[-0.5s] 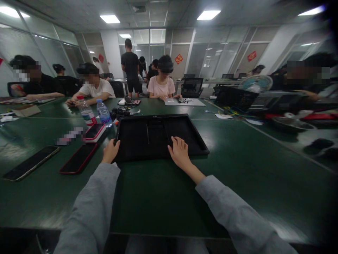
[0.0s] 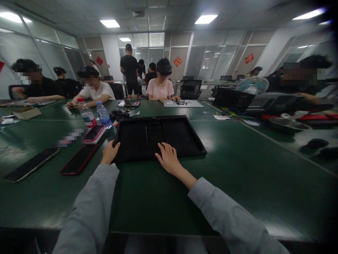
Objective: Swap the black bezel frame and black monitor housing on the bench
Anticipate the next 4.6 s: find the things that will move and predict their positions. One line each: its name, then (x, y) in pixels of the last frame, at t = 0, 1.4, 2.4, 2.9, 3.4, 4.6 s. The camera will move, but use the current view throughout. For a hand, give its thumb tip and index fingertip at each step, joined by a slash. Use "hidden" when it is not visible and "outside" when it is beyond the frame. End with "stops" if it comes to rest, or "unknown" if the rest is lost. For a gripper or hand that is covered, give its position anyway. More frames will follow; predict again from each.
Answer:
left hand: (119, 143)/(116, 140) (115, 144)/(113, 141) (113, 141)/(113, 140) (115, 141)/(113, 140) (115, 142)/(113, 140) (113, 143)/(110, 143)
right hand: (158, 153)/(158, 144) (197, 143)/(196, 137) (196, 139)/(195, 138) (195, 140)/(195, 138) (195, 142)/(195, 138) (193, 144)/(192, 139)

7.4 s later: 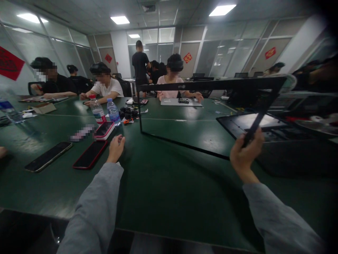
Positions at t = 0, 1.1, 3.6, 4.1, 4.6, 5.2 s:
black bezel frame: (198, 113) (165, 137) (164, 135) (164, 135) (167, 130) (170, 125)
left hand: (123, 138)/(122, 135) (124, 135)/(129, 137) unknown
right hand: (241, 138)/(257, 128) (216, 144)/(216, 139) (216, 144)/(214, 144) (216, 143)/(214, 146) (220, 142)/(217, 142) (222, 138)/(220, 135)

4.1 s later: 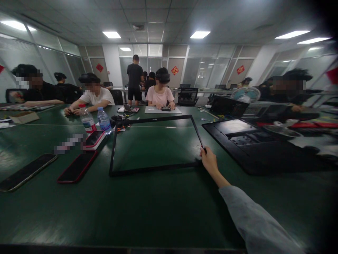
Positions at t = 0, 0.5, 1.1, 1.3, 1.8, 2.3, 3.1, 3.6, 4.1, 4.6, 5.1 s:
black bezel frame: (155, 142) (157, 137) (160, 132) (161, 131) (159, 134) (155, 141) (154, 145) (154, 147) (159, 132) (158, 133) (155, 144)
right hand: (202, 148)/(200, 150) (205, 146)/(202, 146) (206, 143)/(204, 140) (206, 143)/(204, 141) (202, 143)/(200, 142) (195, 148)/(195, 144) (194, 150)/(193, 148) (194, 150)/(193, 148) (203, 146)/(197, 143) (202, 145)/(197, 142) (195, 148)/(192, 143)

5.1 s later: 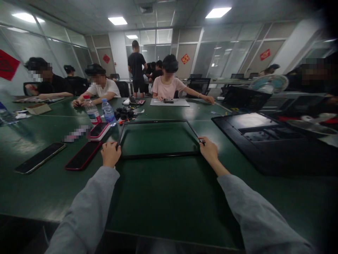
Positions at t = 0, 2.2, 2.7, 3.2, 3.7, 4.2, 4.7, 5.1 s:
black bezel frame: (158, 138) (165, 124) (160, 120) (156, 127) (153, 134) stops
black monitor housing: (267, 138) hidden (153, 135) stops
left hand: (119, 147)/(118, 144) (130, 149)/(127, 147) (127, 147)/(124, 145) (129, 151)/(124, 148) (128, 156)/(125, 152) (118, 145)/(113, 140) (115, 143)/(113, 139) (112, 143)/(110, 139)

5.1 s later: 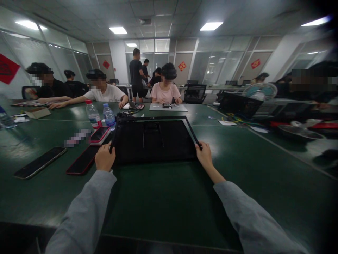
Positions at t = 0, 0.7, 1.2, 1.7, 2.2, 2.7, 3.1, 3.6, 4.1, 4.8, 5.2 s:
left hand: (113, 147)/(112, 143) (114, 148)/(112, 146) (113, 148)/(111, 146) (113, 146)/(111, 143) (120, 146)/(120, 143) (146, 151)/(146, 144) (145, 152)/(145, 144) (145, 152)/(146, 145) (144, 151)/(145, 147) (117, 145)/(112, 139) (116, 145)/(113, 140)
right hand: (197, 145)/(196, 142) (194, 146)/(194, 142) (194, 146)/(194, 143) (194, 146)/(194, 143) (196, 145)/(197, 140) (158, 151)/(158, 141) (157, 152)/(156, 145) (158, 152)/(156, 145) (158, 152)/(156, 146) (195, 143)/(196, 136) (196, 145)/(195, 140)

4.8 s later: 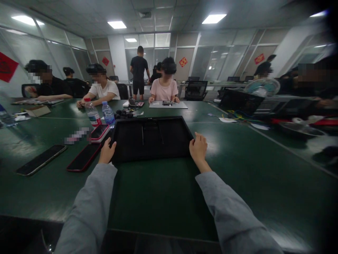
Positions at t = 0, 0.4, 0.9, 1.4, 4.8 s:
left hand: (116, 142)/(112, 136) (115, 142)/(113, 138) (115, 143)/(113, 142) (114, 141)/(115, 143) (116, 145)/(115, 143)
right hand: (194, 140)/(195, 133) (194, 142)/(194, 138) (196, 143)/(196, 139) (196, 143)/(196, 139) (196, 147)/(196, 141)

